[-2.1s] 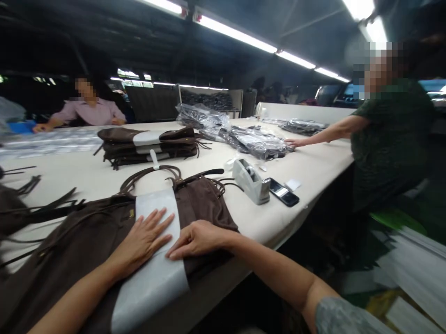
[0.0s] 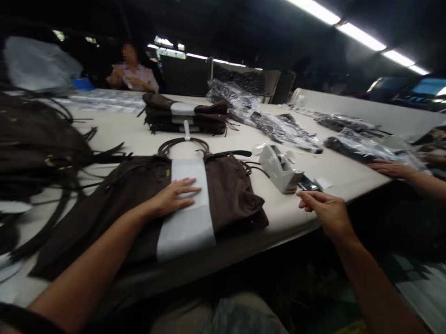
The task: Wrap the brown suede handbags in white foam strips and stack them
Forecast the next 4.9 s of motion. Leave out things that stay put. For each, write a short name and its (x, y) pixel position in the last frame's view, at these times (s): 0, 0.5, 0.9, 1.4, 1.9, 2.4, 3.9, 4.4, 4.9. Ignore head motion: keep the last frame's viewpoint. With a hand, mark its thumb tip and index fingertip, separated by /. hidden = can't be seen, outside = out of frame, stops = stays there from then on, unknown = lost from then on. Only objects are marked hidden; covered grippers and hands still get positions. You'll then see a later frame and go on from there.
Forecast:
piece of clear tape: (297, 192) (192, 196) (201, 204) (201, 212) (199, 213) hidden hidden hidden hidden
piece of clear tape: hidden hidden hidden hidden hidden hidden (214, 201) (184, 209) (186, 208)
right hand: (297, 194)/(297, 199) (190, 196)/(194, 202) (200, 206)/(203, 200) (203, 214)/(216, 210) (207, 215)/(196, 199) (308, 149)/(307, 149) (216, 201)/(217, 205) (182, 210)/(188, 199) (182, 209)/(191, 199)

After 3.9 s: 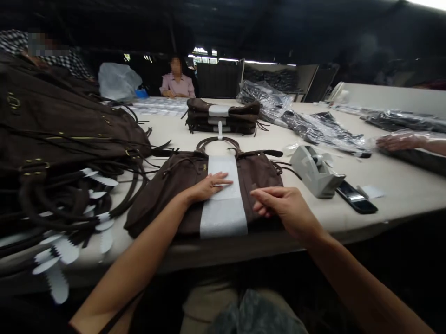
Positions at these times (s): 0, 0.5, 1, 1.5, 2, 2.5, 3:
piece of clear tape: (251, 190) (219, 196) (221, 195) (221, 181) (218, 199) (217, 199) (217, 202)
left hand: (227, 188)/(232, 183) (220, 189)/(229, 180) (218, 189)/(229, 180) (221, 189)/(230, 181) (218, 189)/(229, 181) (220, 196)/(228, 180) (222, 196)/(229, 180)
right hand: (253, 190)/(253, 195) (217, 197)/(223, 188) (218, 196)/(226, 189) (217, 177)/(227, 168) (220, 198)/(222, 185) (218, 198)/(221, 185) (220, 206)/(223, 187)

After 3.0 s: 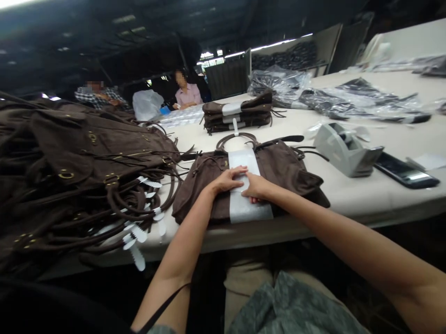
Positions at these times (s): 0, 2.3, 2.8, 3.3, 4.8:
piece of clear tape: hidden hidden hidden (340, 174) (234, 194)

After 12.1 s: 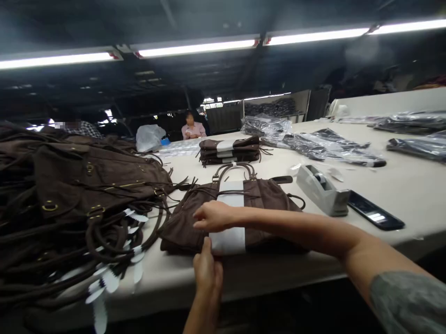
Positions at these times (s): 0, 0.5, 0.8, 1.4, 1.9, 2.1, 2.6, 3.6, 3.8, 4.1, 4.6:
brown suede handbag: (233, 215) (234, 217) (236, 217) (238, 222) (236, 219) (236, 218) (237, 220) (233, 219) (233, 219) (235, 215) (246, 210)
left hand: (209, 236)/(212, 235) (210, 245)/(212, 242) (176, 259)/(174, 256) (199, 186)/(195, 186) unknown
right hand: (195, 226)/(201, 228) (228, 233)/(227, 219) unknown

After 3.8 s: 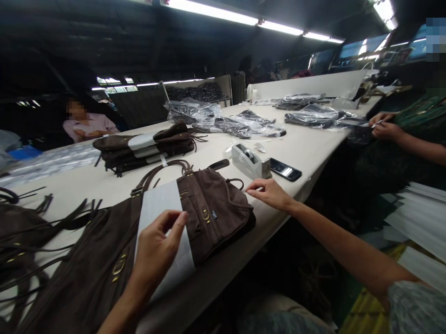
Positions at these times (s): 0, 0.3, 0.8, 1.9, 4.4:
brown suede handbag: (160, 238) (162, 233) (176, 220) (161, 239) (152, 240)
left hand: (188, 213)/(185, 218) (234, 195)/(224, 208) (228, 195)/(221, 197) (241, 225)/(238, 210) (237, 225)/(242, 214)
right hand: (247, 190)/(245, 192) (243, 197)/(236, 197) (249, 204)/(237, 199) (227, 194)/(222, 193) (205, 177)/(205, 175)

